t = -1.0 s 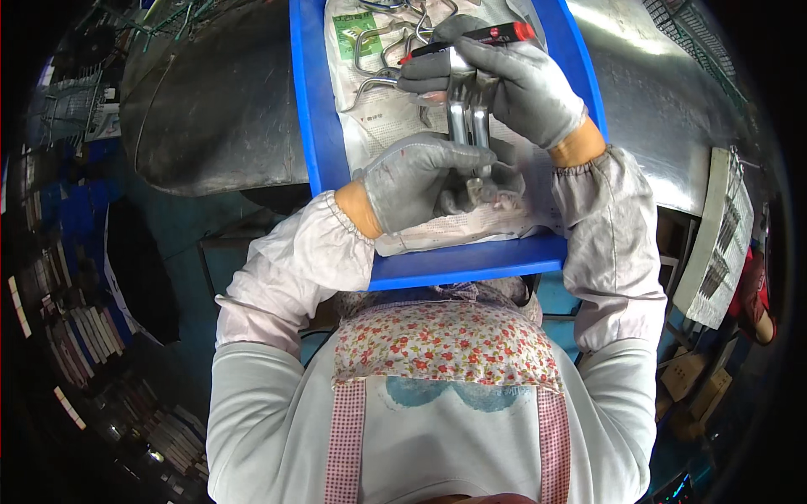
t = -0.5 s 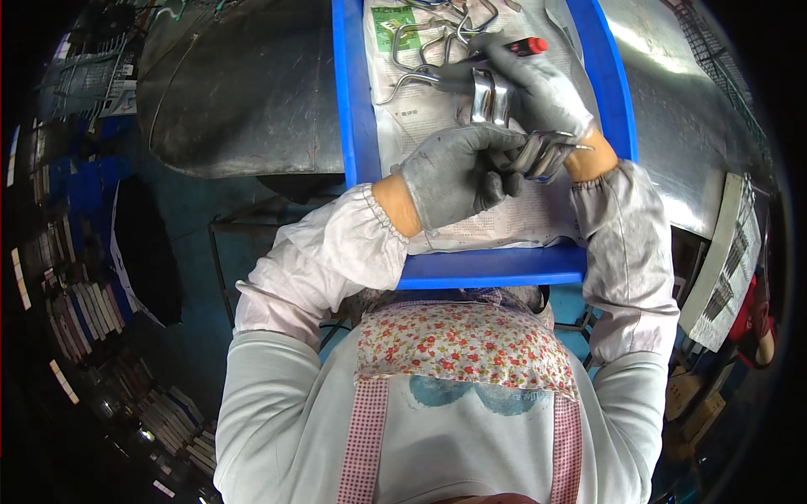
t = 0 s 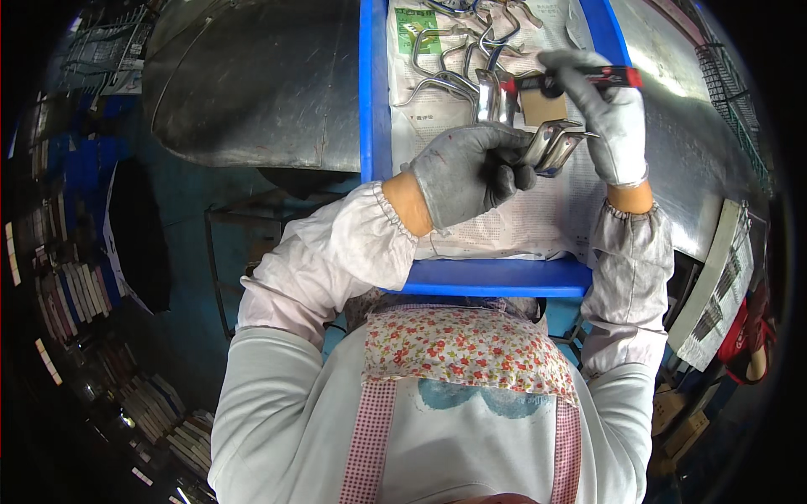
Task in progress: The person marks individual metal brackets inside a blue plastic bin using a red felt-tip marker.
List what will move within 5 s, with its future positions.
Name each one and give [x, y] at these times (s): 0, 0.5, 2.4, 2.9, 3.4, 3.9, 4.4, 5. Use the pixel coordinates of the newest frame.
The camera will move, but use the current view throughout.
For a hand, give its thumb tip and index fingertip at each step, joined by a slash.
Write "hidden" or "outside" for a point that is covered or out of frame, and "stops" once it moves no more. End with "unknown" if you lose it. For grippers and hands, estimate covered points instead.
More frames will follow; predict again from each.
red and black felt-tip marker: [574, 81] [582, 94] [617, 91] [606, 111] [602, 107] [586, 116] [571, 114] [588, 99]
bunch of shiny bent metal brackets: [549, 149] [547, 150] [520, 143] [501, 127] [505, 144] [499, 137] stops
left hand: [512, 131]/[531, 145] [515, 130]/[519, 148] [513, 110]/[523, 120] [490, 85]/[510, 92] [532, 172]/[537, 142] [503, 104]/[503, 99] [497, 117]/[498, 88] [492, 120]/[492, 66]
right hand: [557, 79]/[546, 63] [572, 82]/[559, 68] [613, 78]/[606, 57] [588, 92]/[579, 79] [592, 82]/[576, 74] [562, 103]/[554, 94] [541, 110]/[541, 92] [571, 96]/[562, 80]

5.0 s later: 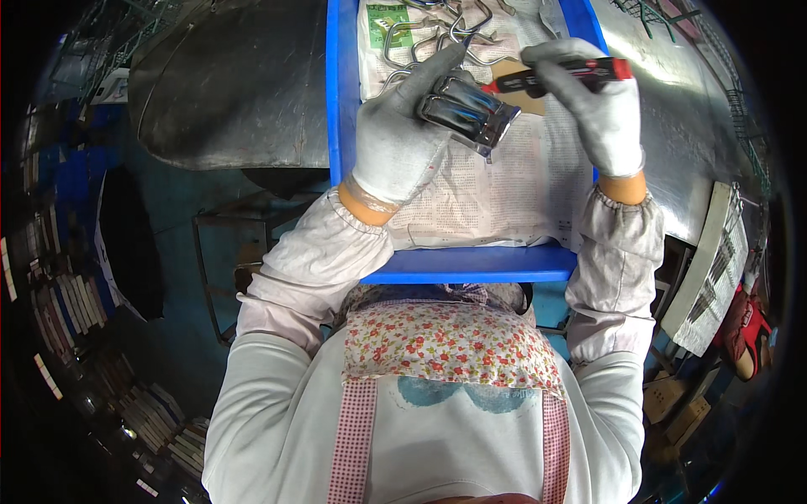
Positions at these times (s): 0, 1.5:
red and black felt-tip marker: [557, 77] [534, 114]
right hand: [540, 75]/[528, 59] [513, 116]/[508, 102]

